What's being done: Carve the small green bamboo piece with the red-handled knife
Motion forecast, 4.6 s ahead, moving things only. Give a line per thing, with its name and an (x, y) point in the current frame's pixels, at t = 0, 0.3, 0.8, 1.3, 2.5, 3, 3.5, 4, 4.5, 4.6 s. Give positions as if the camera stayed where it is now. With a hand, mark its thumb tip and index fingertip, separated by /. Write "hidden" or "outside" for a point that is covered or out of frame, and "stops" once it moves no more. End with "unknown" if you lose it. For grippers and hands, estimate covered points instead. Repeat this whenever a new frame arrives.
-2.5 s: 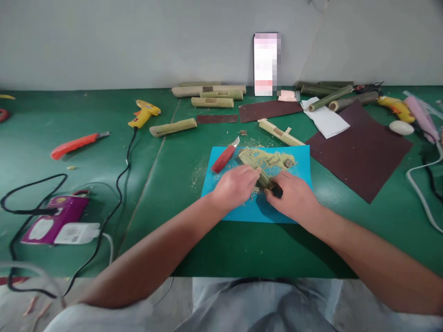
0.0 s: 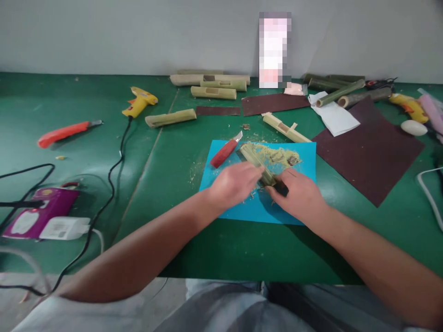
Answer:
thin dark scraping blade: hidden hidden hidden hidden (255, 168) (252, 171) (246, 163) (239, 160) (244, 165) (243, 165)
left hand: (261, 178)/(265, 174) (261, 178)/(265, 176) (260, 178)/(266, 174) (262, 179)/(268, 174) (262, 164)/(268, 162) (259, 166)/(265, 163) (251, 159)/(257, 154) (245, 155)/(250, 151) (250, 160)/(255, 157) (250, 160)/(255, 157)

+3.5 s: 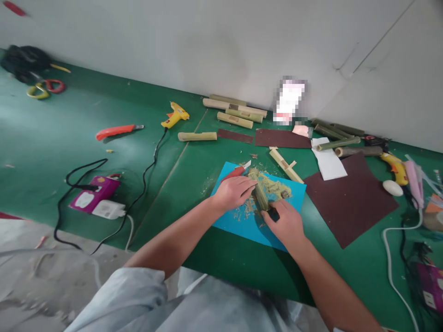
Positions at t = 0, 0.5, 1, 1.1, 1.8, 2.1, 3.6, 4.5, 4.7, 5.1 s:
thin dark scraping blade: (248, 190) (243, 185) (246, 190) (245, 190) (254, 199) hidden hidden hidden (244, 187) hidden
left hand: (252, 188)/(258, 184) (249, 183)/(253, 180) (252, 188)/(256, 185) (251, 188)/(256, 185) (260, 196)/(263, 194) (262, 199)/(264, 197) (260, 203)/(265, 198) (257, 199)/(262, 195) (252, 194)/(256, 190) (259, 202)/(265, 198)

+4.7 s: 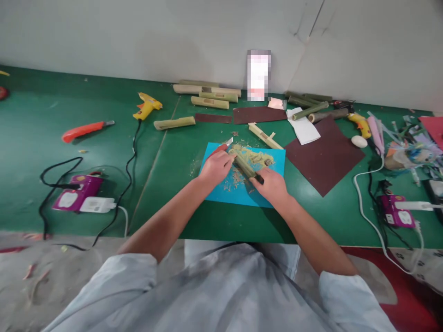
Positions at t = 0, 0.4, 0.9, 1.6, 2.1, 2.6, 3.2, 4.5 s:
thin dark scraping blade: (228, 162) hidden hidden hidden hidden hidden (237, 160) hidden
left hand: (237, 166)/(241, 164) (245, 173)/(250, 170) (244, 174)/(248, 170) (243, 175)/(249, 170) (245, 176)/(250, 171) (245, 175)/(251, 171) (238, 154)/(244, 159) (246, 174)/(252, 171)

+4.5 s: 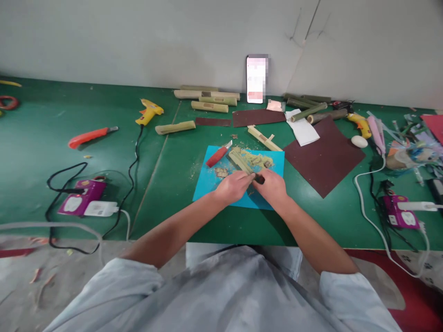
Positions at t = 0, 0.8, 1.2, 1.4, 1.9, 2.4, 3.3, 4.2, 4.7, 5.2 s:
small green bamboo piece: (246, 167) (246, 167) (246, 166) (245, 167) (245, 164) (237, 161) (247, 165) (247, 174) stops
thin dark scraping blade: hidden hidden hidden hidden (224, 154) (219, 157) hidden (229, 164) (232, 166) (230, 167)
left hand: (247, 175)/(252, 171) (249, 178)/(255, 174) (250, 178)/(256, 175) (248, 177)/(253, 174) (226, 153)/(229, 161) (223, 154)/(226, 160) unknown
right hand: (252, 179)/(257, 179) (253, 179)/(257, 179) (253, 179)/(257, 179) (253, 179)/(257, 179) (259, 169)/(257, 166) (247, 164)/(245, 168) (256, 175)/(255, 168) (250, 179)/(248, 168) stops

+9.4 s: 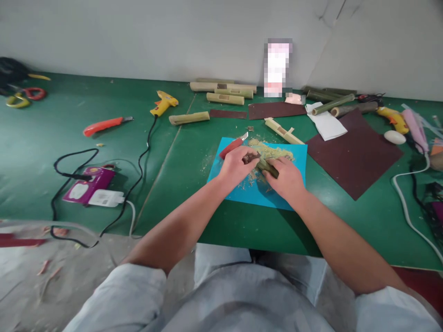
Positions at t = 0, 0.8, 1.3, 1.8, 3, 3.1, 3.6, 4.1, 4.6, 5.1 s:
left hand: (257, 160)/(257, 155) (257, 161)/(261, 161) (259, 162)/(262, 165) (260, 165)/(262, 166) (254, 161)/(255, 165) (250, 157)/(253, 159) (260, 163)/(263, 164) (261, 163)/(261, 167) (261, 163)/(262, 167) (260, 163)/(263, 163)
right hand: (265, 171)/(264, 164) (265, 170)/(263, 166) (265, 169)/(266, 172) (265, 171)/(267, 173) (266, 172)/(268, 171) stops

